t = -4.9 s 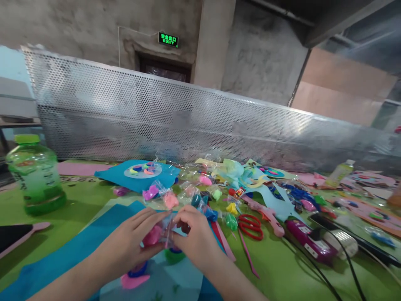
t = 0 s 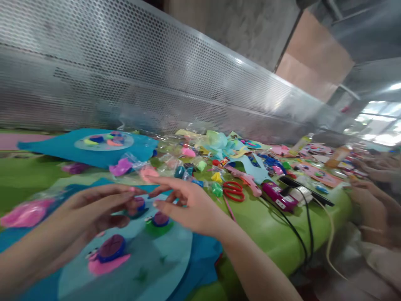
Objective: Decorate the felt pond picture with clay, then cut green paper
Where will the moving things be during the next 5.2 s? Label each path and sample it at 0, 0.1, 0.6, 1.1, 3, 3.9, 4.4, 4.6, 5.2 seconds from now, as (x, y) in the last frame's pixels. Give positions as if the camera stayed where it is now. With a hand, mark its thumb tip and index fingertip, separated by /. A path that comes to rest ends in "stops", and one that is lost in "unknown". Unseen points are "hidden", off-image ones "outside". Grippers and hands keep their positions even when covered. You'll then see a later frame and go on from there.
tiny pink and yellow clay flower: hidden hidden hidden hidden hidden hidden (161, 208) (161, 208) (155, 217)
left hand: (134, 198)/(135, 200) (140, 199)/(142, 201) (144, 195)/(149, 204) (146, 202)/(141, 213) unknown
right hand: (155, 205)/(147, 178) (156, 203)/(148, 179) (175, 191)/(170, 186) (195, 219)/(209, 218) (201, 214)/(203, 219) (159, 189)/(171, 213) (158, 197)/(164, 224) (159, 195)/(166, 224) (152, 206)/(160, 233)

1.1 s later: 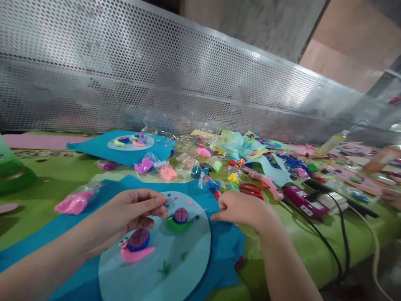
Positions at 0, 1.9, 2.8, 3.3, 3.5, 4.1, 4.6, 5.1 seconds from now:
tiny pink and yellow clay flower: hidden hidden hidden (184, 205) (185, 205) (179, 212) (177, 218) (174, 226)
right hand: (213, 218)/(227, 218) (219, 213)/(221, 218) (183, 186)/(194, 211) (181, 195)/(188, 220) (183, 192)/(190, 221) (177, 202)/(184, 228) (174, 209)/(181, 233) (169, 213)/(182, 237)

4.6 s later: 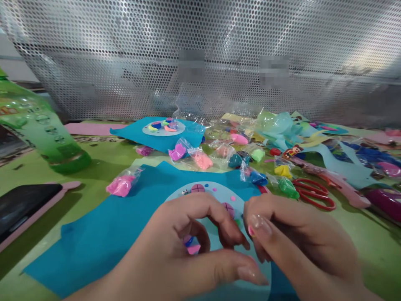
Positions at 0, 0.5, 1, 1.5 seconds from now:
tiny pink and yellow clay flower: (251, 230) (250, 242) (251, 246) (233, 242)
left hand: (264, 272)/(240, 250) (260, 252)/(255, 250) (265, 248)/(265, 266) (242, 210)/(240, 254)
right hand: (245, 216)/(261, 255) (237, 221)/(262, 261) (241, 223)/(273, 264) (226, 229)/(244, 275)

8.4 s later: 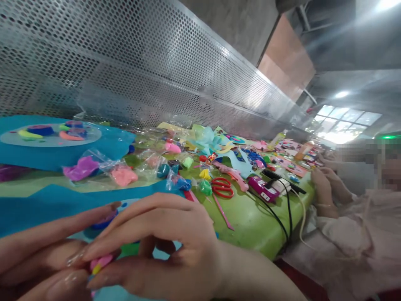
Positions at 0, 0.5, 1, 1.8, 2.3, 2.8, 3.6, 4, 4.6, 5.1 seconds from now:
tiny pink and yellow clay flower: (100, 264) (100, 265) (100, 267) (103, 272) (105, 267) (111, 261) (121, 250) (117, 252) (115, 253) (151, 225)

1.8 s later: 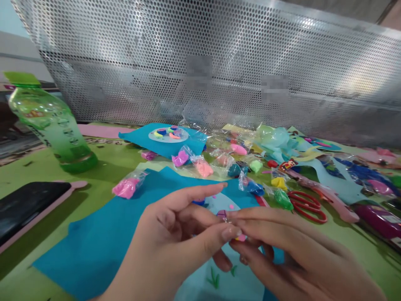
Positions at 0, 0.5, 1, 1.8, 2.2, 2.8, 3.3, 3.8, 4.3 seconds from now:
tiny pink and yellow clay flower: (241, 237) (240, 233) (241, 231) (243, 226) (241, 226) (239, 226) (243, 215) (251, 246) (255, 246)
left hand: (240, 224)/(223, 190) (241, 222)/(219, 186) (238, 218)/(212, 177) (210, 189)/(212, 184) (226, 199)/(205, 174) (225, 202)/(210, 180) (209, 183)/(206, 175) (216, 190)/(212, 182) (221, 191)/(217, 186)
right hand: (240, 241)/(232, 231) (243, 240)/(229, 228) (244, 239)/(233, 228) (249, 236)/(239, 223) (243, 232)/(234, 223) (244, 231)/(234, 225) (246, 219)/(240, 214) (259, 255)/(249, 245) (272, 259)/(259, 246)

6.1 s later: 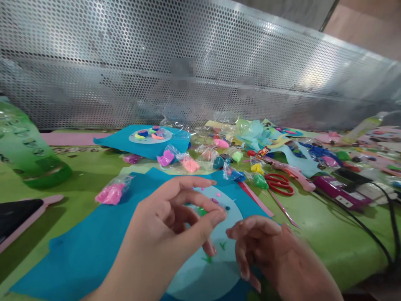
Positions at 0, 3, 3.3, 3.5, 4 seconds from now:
small plastic bag of pink clay: (112, 193) (169, 189) (170, 195) (179, 194) (180, 198)
right hand: (281, 230)/(244, 235) (199, 179)/(190, 172) (193, 196)/(189, 186) (194, 197)/(193, 194) (190, 199)/(192, 198)

